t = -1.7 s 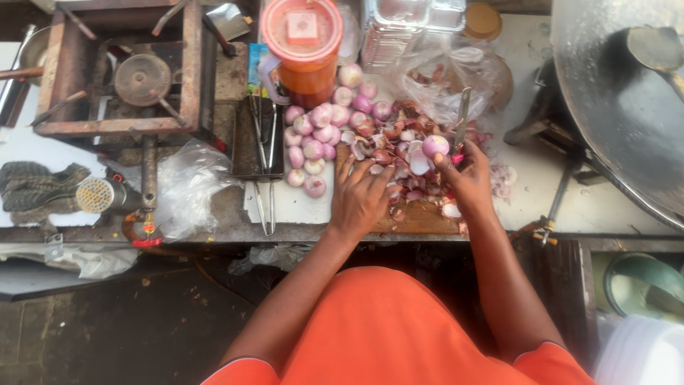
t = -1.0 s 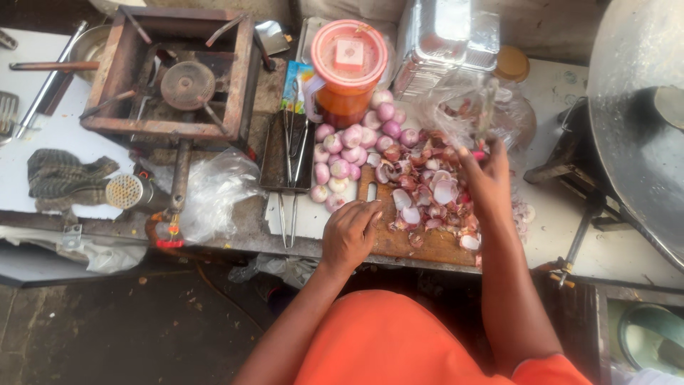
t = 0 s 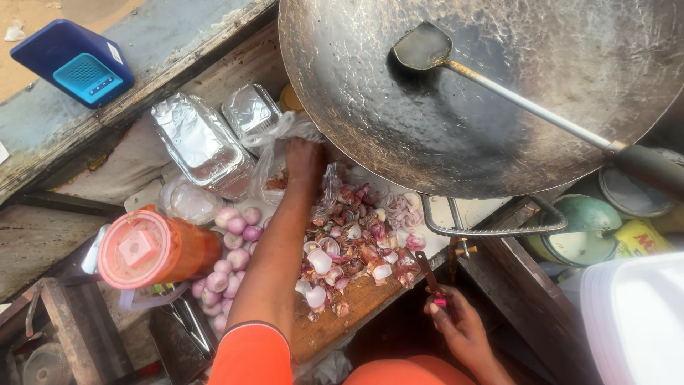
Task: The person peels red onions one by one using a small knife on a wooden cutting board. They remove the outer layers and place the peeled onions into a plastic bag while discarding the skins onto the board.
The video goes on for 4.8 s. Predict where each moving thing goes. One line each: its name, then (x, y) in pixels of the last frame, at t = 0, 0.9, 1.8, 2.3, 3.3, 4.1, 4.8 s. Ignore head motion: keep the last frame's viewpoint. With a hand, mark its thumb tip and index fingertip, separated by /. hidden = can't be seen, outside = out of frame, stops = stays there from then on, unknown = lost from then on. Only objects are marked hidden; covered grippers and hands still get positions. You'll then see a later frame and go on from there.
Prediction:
small knife with pink handle: (431, 281) (400, 277) (344, 302) (328, 321) (313, 329) (302, 321) (314, 322)
red onion with skin: hidden hidden (266, 234) (303, 342) (304, 333) stops
left hand: (317, 146)/(315, 144) (301, 153)/(298, 152) (279, 243)/(270, 223) (315, 352)/(292, 331) (312, 341)/(294, 325) (306, 344)/(294, 325) (305, 343)/(291, 326)
right hand: (432, 308)/(430, 290) (411, 303)/(409, 282) (362, 314)/(356, 297) (349, 352)/(357, 337) (336, 354)/(343, 341) (326, 343)/(332, 332) (336, 343)/(343, 335)

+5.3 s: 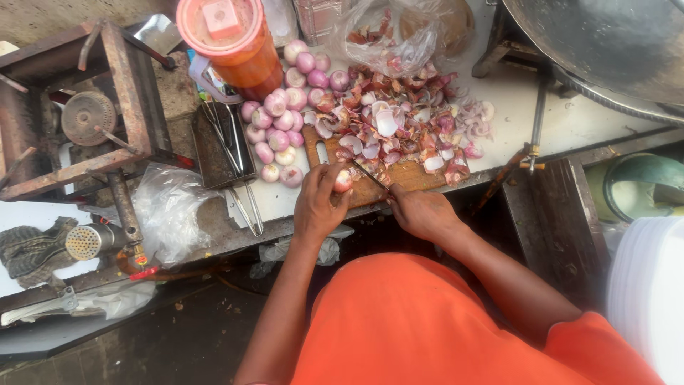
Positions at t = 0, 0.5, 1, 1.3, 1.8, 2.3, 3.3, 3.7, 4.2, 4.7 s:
small knife with pink handle: (371, 176) (371, 175) (364, 173) (359, 175) (354, 170) (362, 185) (380, 166) stops
red onion with skin: (342, 181) (344, 173) (349, 175) (348, 179) (349, 178) (344, 177) (361, 181) stops
left hand: (349, 194)/(340, 163) (351, 186)/(342, 159) (360, 184)/(341, 161) (354, 189)/(341, 161) (352, 189)/(343, 165) (349, 191)/(336, 168) (363, 202)/(356, 163) (364, 203)/(358, 163) stops
right hand: (392, 203)/(398, 195) (384, 201)/(390, 196) (377, 202)/(385, 193) (375, 205)/(383, 196) (368, 198)/(378, 194) (387, 215)/(390, 210) (372, 203)/(394, 167) (372, 210)/(395, 173) (374, 209)/(376, 177) (372, 208)/(376, 172)

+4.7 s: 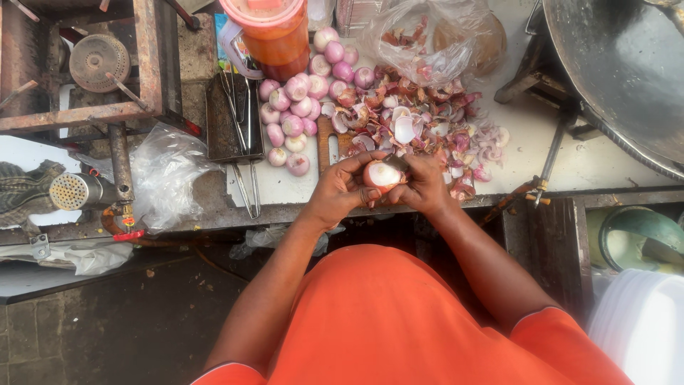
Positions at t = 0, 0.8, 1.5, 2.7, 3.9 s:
small knife with pink handle: (397, 164) (397, 164) (394, 174) (378, 168) (377, 171)
red onion with skin: (382, 175) (385, 180) (372, 170) (374, 177) (369, 167)
left hand: (379, 194)/(383, 158) (381, 194)/(386, 162) (375, 189)/(373, 153) (367, 175)/(373, 160) (369, 164)/(370, 154)
right hand: (388, 202)/(395, 169) (398, 191)/(394, 173) (384, 189)/(390, 182) (378, 205)/(393, 169) (376, 189)/(396, 163)

